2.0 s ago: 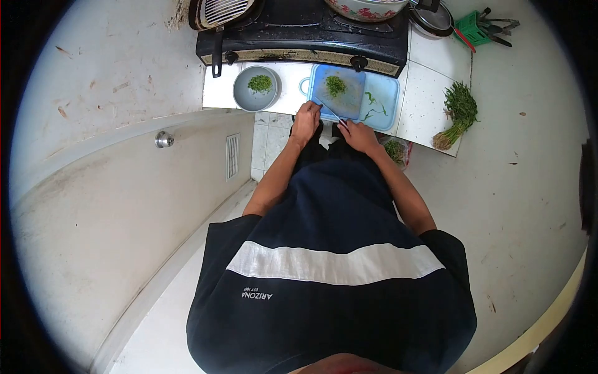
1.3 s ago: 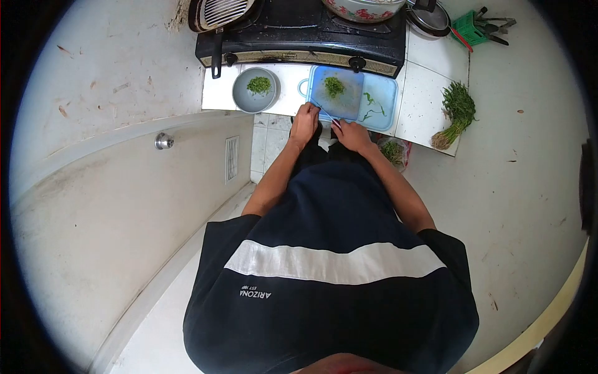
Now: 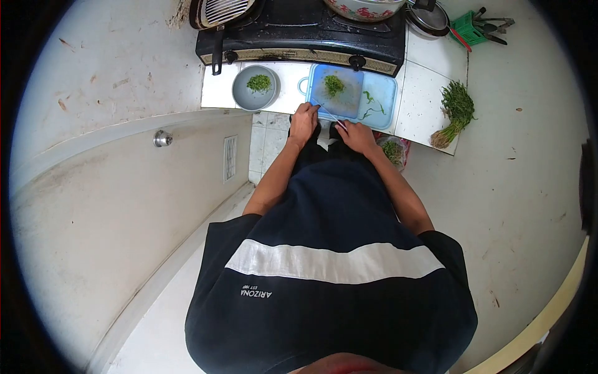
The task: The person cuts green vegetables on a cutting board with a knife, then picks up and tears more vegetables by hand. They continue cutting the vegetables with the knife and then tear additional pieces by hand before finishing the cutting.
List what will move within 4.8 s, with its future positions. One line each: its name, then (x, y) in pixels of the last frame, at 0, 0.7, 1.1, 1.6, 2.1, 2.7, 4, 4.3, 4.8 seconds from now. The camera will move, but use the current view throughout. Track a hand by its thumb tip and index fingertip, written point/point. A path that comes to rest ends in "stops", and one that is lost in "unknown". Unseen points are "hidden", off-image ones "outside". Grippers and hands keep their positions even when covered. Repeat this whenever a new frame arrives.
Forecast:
knife with red handle: (334, 119) (333, 116) (335, 112) (335, 118) (333, 116) (338, 104) (332, 113) stops
left hand: (315, 113)/(319, 107) (315, 112)/(318, 107) (314, 109)/(315, 106) (314, 112)/(316, 108) (314, 114)/(318, 108) (302, 102)/(302, 97) (316, 102)/(321, 98) stops
right hand: (337, 128)/(345, 128) (334, 123)/(344, 123) (338, 120)/(347, 121) (335, 126)/(345, 126) (333, 125)/(344, 125) (340, 115)/(350, 118) (333, 123)/(341, 129) stops

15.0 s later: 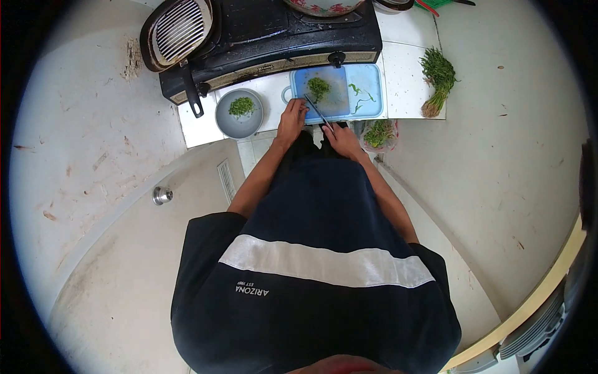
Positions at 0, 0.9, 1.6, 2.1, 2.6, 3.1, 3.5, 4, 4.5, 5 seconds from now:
knife with red handle: (322, 117) (318, 118) (321, 120) (321, 121) (320, 120) (327, 107) (331, 116) (345, 117) (383, 136) (381, 134)
left hand: (306, 109)/(305, 103) (305, 111)/(305, 107) (302, 118)/(305, 111) (301, 118)/(304, 110) (292, 105)/(291, 96) (309, 115)/(312, 103) (312, 111)/(319, 98) (326, 100)/(329, 90) (367, 105)/(368, 100) (355, 94)/(361, 90)
right hand: (324, 129)/(330, 129) (321, 129)/(330, 131) (324, 132)/(331, 133) (324, 131)/(334, 131) (325, 130)/(334, 129) (331, 119)/(339, 118) (333, 127)/(339, 124) (348, 133)/(353, 132) (380, 145)/(380, 151) (377, 145)/(378, 151)

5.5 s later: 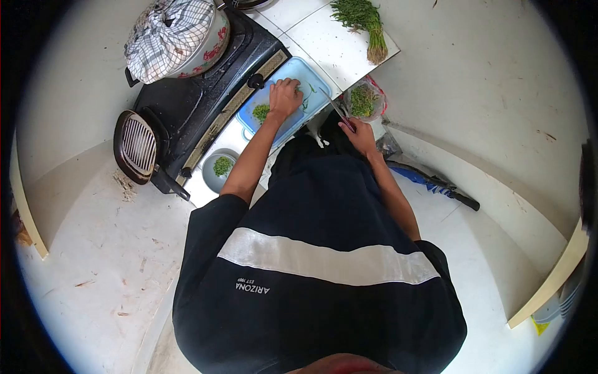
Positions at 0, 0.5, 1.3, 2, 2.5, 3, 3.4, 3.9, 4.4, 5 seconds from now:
knife with red handle: (339, 111) (341, 111) (341, 114) (318, 64) (288, 65) (264, 70) (259, 73) (264, 67) (261, 68) (250, 87)
few loose green leaves: (303, 92) (304, 94) (311, 89) (308, 92) (280, 97) (265, 105) (265, 106) (263, 99) (255, 108) (254, 113)
left hand: (298, 92)/(299, 84) (299, 92)/(298, 89) (311, 95)/(311, 89) (307, 92)/(296, 79) (273, 95)/(265, 88) (257, 99)/(252, 93) (259, 100)/(256, 91) (257, 102)/(260, 98) (245, 118)/(247, 113) (257, 117)/(252, 111)
right hand: (340, 124)/(349, 126) (342, 125)/(350, 125) (344, 127)/(351, 130) (312, 85)/(313, 83) (283, 92)/(285, 91) (260, 97)/(261, 93) (260, 98)/(259, 94) (259, 94)/(266, 93) (256, 94)/(263, 94) (251, 110)/(254, 110)

